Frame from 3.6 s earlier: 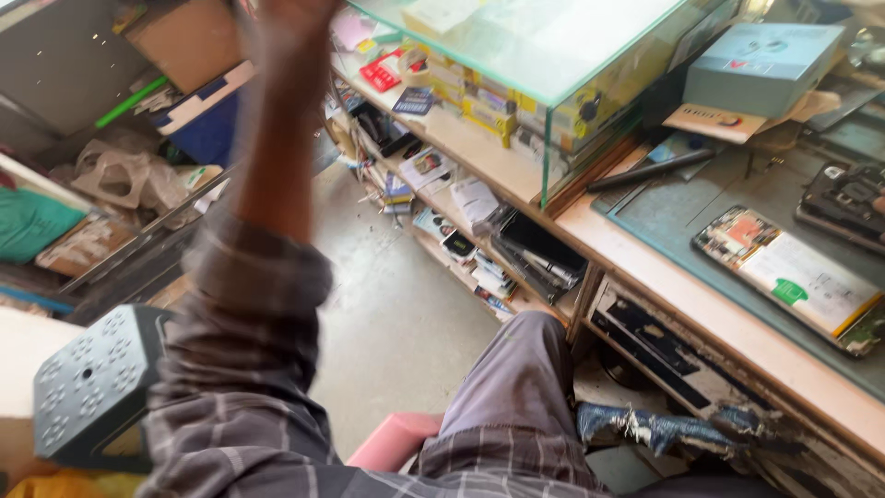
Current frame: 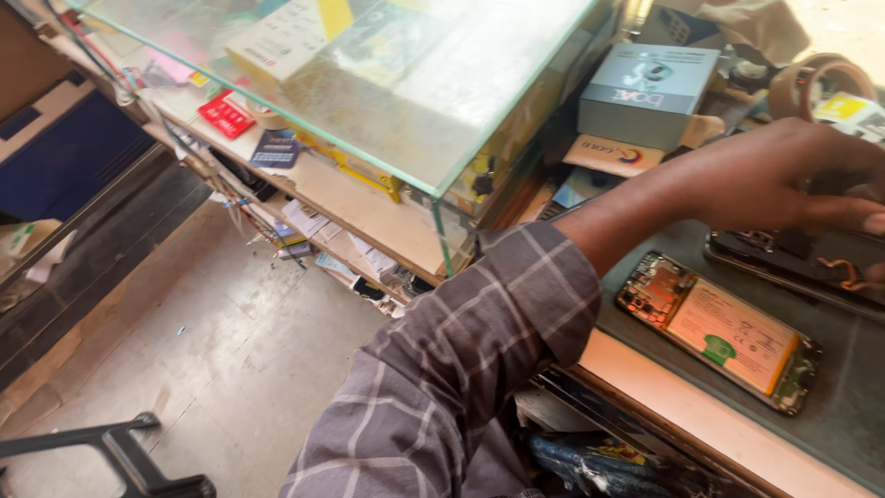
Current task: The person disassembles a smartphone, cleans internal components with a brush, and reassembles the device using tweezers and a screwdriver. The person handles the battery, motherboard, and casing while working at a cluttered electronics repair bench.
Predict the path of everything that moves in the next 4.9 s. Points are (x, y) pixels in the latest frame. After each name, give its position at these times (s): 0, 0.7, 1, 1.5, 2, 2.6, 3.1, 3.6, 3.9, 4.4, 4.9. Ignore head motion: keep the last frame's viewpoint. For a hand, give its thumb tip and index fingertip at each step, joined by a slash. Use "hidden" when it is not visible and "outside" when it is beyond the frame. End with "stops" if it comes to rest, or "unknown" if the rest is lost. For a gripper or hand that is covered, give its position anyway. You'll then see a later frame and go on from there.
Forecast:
metal tweezers: hidden outside outside outside outside (882, 281) (878, 285) (878, 290) stops
small black phone component with flex cable: (843, 273) (813, 289) (781, 319) (759, 318) (757, 322) stops
left hand: (874, 229)/(876, 207) (806, 267)/(792, 271) (779, 299)/(760, 299) (758, 282)/(738, 295) (757, 283)/(733, 296) stops
right hand: (867, 232)/(849, 241) outside outside/(865, 268) (849, 306)/(838, 297) (799, 302)/(799, 298) (787, 307)/(792, 299) (786, 309)/(789, 301) stops

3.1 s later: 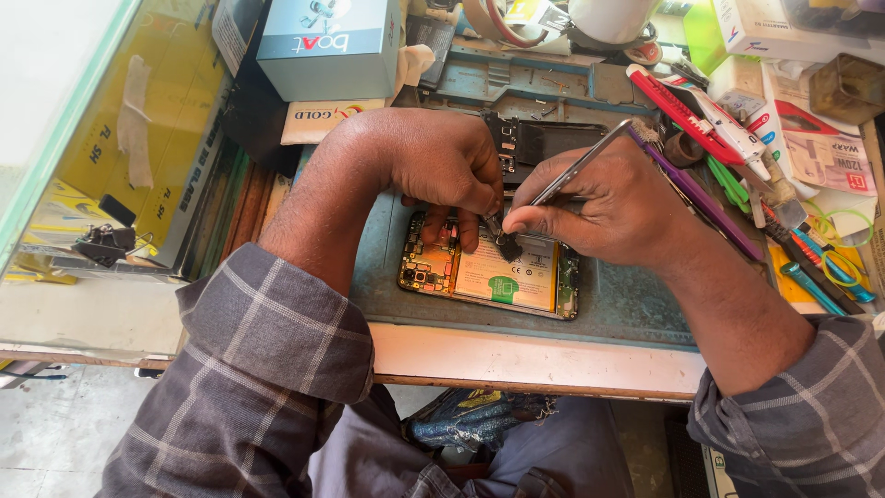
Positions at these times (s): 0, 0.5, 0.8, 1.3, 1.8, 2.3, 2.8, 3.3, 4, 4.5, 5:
metal tweezers: (570, 173) (572, 178) (572, 183) (573, 183) (570, 182) (572, 182) (577, 172) (575, 186) stops

